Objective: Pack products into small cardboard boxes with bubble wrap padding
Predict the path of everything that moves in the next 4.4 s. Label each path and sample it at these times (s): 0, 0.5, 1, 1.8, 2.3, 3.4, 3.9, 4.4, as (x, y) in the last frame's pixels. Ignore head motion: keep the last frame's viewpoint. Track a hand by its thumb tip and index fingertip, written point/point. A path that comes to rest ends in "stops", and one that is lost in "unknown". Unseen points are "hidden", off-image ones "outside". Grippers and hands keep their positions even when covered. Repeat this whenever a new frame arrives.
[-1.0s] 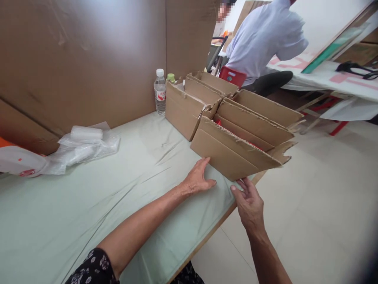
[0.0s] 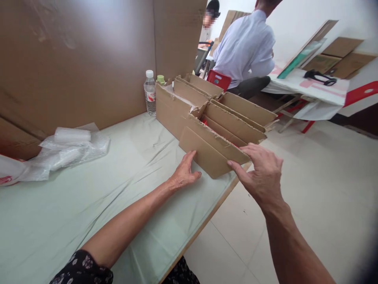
small cardboard box with red product: (217, 144) (190, 147) stops
narrow bubble wrap strip: (72, 136) (72, 136) (72, 136) (72, 136) (72, 136) (72, 136) (71, 132) (104, 174)
left hand: (200, 174)/(196, 150) (194, 186)/(196, 167) outside/(142, 274) unknown
right hand: (230, 160)/(240, 151) (236, 161)/(252, 147) (139, 211)/(135, 196) outside (66, 278)/(66, 250) outside (80, 133)/(79, 127) (114, 151)/(121, 150)

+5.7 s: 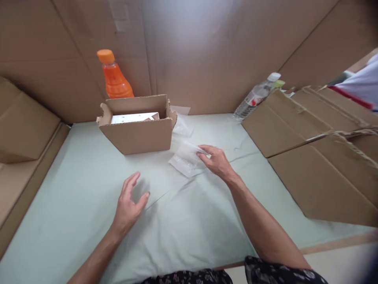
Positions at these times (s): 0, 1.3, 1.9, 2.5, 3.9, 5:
narrow bubble wrap strip: (188, 158) (158, 209) (161, 193) (163, 185) (151, 218) (165, 105)
left hand: (146, 191)/(139, 174) (147, 242)/(148, 222) (137, 213)/(142, 199) (149, 219)/(158, 213) (149, 225)/(143, 200) (126, 124)/(128, 109)
right hand: (198, 151)/(194, 149) (156, 198)/(150, 188) (174, 212)/(171, 192) (167, 220)/(161, 209) (162, 223)/(164, 204) (167, 97)/(175, 99)

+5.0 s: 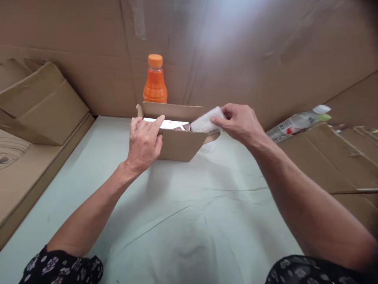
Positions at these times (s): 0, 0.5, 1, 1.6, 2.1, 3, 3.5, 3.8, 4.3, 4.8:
small cardboard box with white carton: (174, 136) (174, 132) (171, 134) (209, 174) (302, 175) (300, 160) stops
small cardboard box with snack bags: (40, 104) (40, 104) (40, 104) (40, 104) (40, 104) (40, 104) (40, 104) (37, 101) (138, 191) (155, 162)
narrow bubble wrap strip: (207, 121) (196, 125) (194, 131) (235, 185) hidden hidden hidden hidden hidden hidden
left hand: (159, 132)/(164, 116) (158, 135)/(165, 120) (144, 150)/(133, 124) (175, 191)/(170, 174) (257, 163)/(248, 149) (245, 222)/(251, 212) (78, 127)/(63, 116) (30, 96)/(28, 100) (88, 239)/(78, 229) (141, 192)/(130, 176)
right hand: (209, 113)/(217, 116) (198, 126)/(197, 124) (228, 132)/(224, 134) (235, 208)/(236, 210) (301, 218)/(310, 206) (267, 208)/(266, 195) (184, 259)/(176, 244) unknown

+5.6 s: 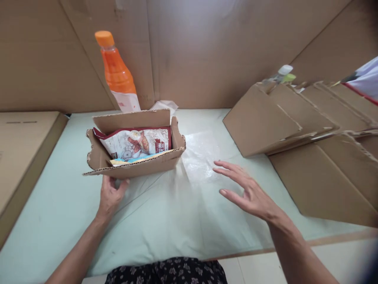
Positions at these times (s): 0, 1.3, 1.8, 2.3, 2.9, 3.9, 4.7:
small cardboard box with snack bags: (136, 147) (142, 124) stops
square bubble wrap sheet: (200, 156) (204, 187) (168, 203) (162, 204) (165, 193) (152, 199) (145, 192)
left hand: (127, 177)/(117, 168) (176, 178)/(167, 160) (146, 201)/(139, 181) (122, 233)/(145, 223) (140, 200)/(140, 189) (132, 186)/(139, 173) (141, 218)/(144, 203)
right hand: (215, 186)/(208, 168) (223, 189)/(225, 185) (194, 197)/(196, 186) (188, 214)/(181, 214) (189, 199)/(190, 187) (163, 222)/(158, 213) (157, 229)/(147, 224)

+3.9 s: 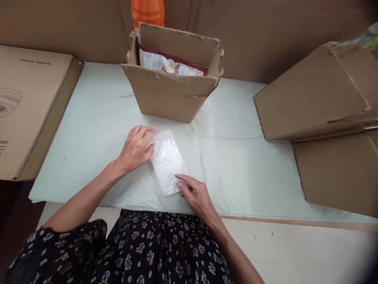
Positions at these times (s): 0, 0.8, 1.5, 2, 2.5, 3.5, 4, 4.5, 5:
small cardboard box with snack bags: (172, 77) (172, 77) (172, 77) (172, 77) (172, 77) (172, 77) (175, 103) (173, 112) (169, 119)
square bubble wrap sheet: (168, 163) (162, 155) (168, 156) (166, 152) (167, 158) (184, 162) (197, 39) (155, 116) (163, 123)
left hand: (151, 147)/(159, 136) (158, 176)/(160, 164) (160, 162)/(167, 156) (156, 164)/(164, 157) (169, 147)/(176, 145) (164, 126)/(170, 102) (147, 120)/(159, 120) (147, 139)/(159, 135) (138, 143)/(131, 131)
right hand: (178, 182)/(172, 175) (172, 186)/(164, 180) (171, 167)/(164, 167) (170, 169)/(165, 165) (175, 158)/(171, 152) (190, 160)/(188, 156) (208, 46)/(209, 42) (165, 118)/(165, 123) (202, 151)/(205, 138)

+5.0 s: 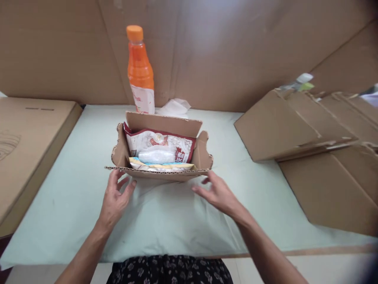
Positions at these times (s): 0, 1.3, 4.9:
small cardboard box with snack bags: (162, 151) (333, 212) outside
square bubble wrap sheet: (157, 156) hidden (372, 183)
left hand: (133, 179)/(126, 166) (282, 225)/(275, 192) (243, 213)/(231, 177)
right hand: (196, 182)/(197, 168) (293, 255)/(308, 245) (337, 197)/(326, 179)

